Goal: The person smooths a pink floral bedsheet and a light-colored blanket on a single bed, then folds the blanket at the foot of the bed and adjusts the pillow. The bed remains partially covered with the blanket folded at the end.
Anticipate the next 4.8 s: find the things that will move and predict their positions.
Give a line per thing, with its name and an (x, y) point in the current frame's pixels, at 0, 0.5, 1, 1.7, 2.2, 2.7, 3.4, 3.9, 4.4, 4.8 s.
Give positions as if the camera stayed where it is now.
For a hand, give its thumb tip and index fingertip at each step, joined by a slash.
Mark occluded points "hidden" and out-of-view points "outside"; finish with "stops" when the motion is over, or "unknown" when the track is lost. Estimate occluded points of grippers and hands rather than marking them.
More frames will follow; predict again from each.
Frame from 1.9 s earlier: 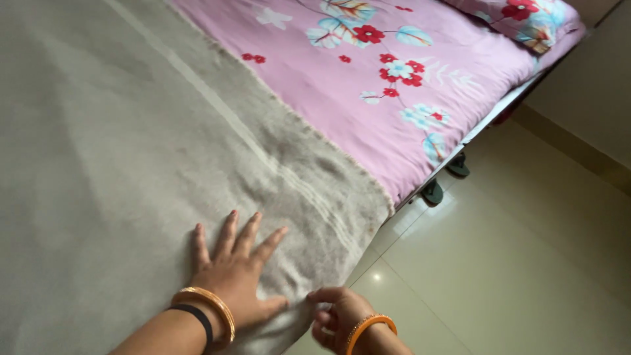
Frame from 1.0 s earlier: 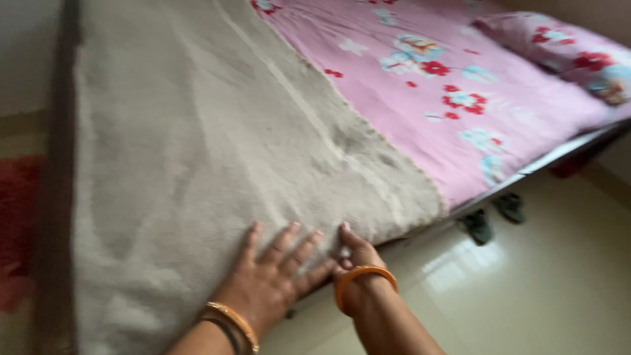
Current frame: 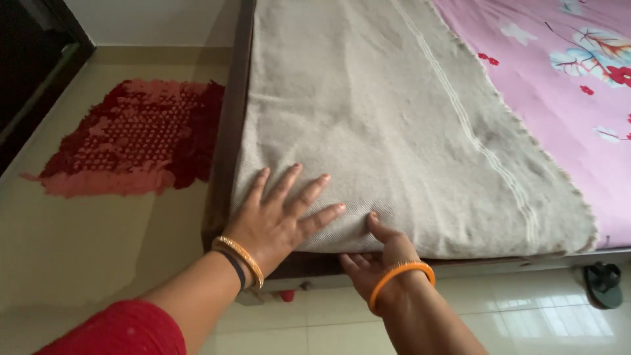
beige blanket with white stripes: (380, 138) (378, 128) (354, 136) (366, 119) stops
left hand: (282, 237)/(341, 204) (254, 244)/(330, 196) (382, 214)/(391, 172) (486, 219)/(452, 170) (468, 210)/(438, 167) (354, 165)/(348, 137) (495, 183)/(495, 157) (565, 144)/(563, 128) (566, 138)/(554, 140) (581, 117)/(579, 108)
right hand: (374, 221)/(358, 245) (388, 239)/(384, 248) (548, 243)/(529, 247) (594, 229)/(609, 232) (500, 215)/(514, 178) (492, 208)/(509, 182) (585, 227)/(609, 207) (585, 178)/(591, 158) outside (624, 169)/outside

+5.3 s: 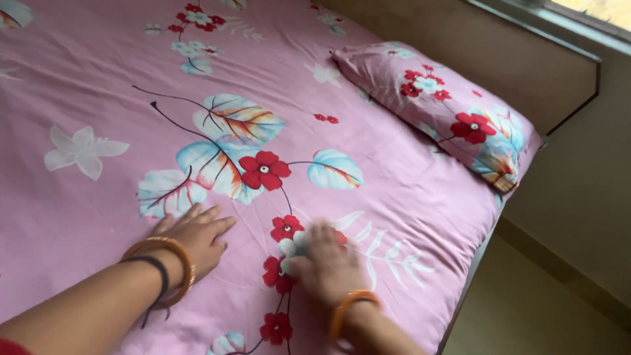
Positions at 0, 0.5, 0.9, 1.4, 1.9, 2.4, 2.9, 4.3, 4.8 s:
pink floral pillow: (441, 106) (441, 106) (441, 106) (441, 106) (453, 95) (439, 99) (393, 35) (381, 24) (381, 24)
left hand: (222, 245)/(233, 218) (297, 217)/(306, 197) (368, 198)/(367, 173) (430, 161)/(415, 144) (410, 121)/(380, 131) (395, 84)/(360, 83) (358, 38)/(334, 2) (417, 136)/(418, 127) (388, 144)/(390, 137)
right hand: (312, 264)/(325, 235) (439, 242)/(466, 237) (474, 226)/(470, 234) (513, 193)/(505, 197) (498, 135)/(480, 148) (485, 114)/(474, 132) (435, 74)/(442, 98) (448, 147)/(450, 130) (463, 152)/(477, 136)

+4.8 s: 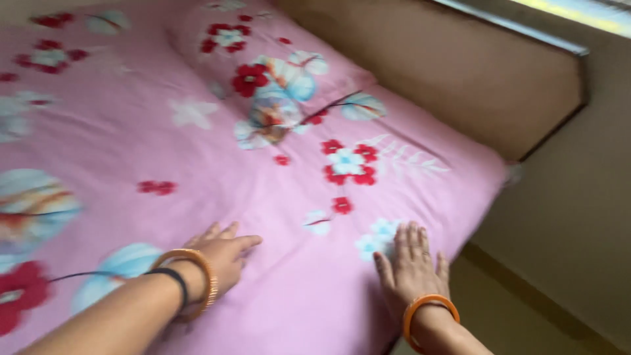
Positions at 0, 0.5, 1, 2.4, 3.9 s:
left hand: (242, 263)/(263, 241) outside/(52, 246) unknown
right hand: (378, 257)/(407, 224) (112, 337)/(204, 249) unknown

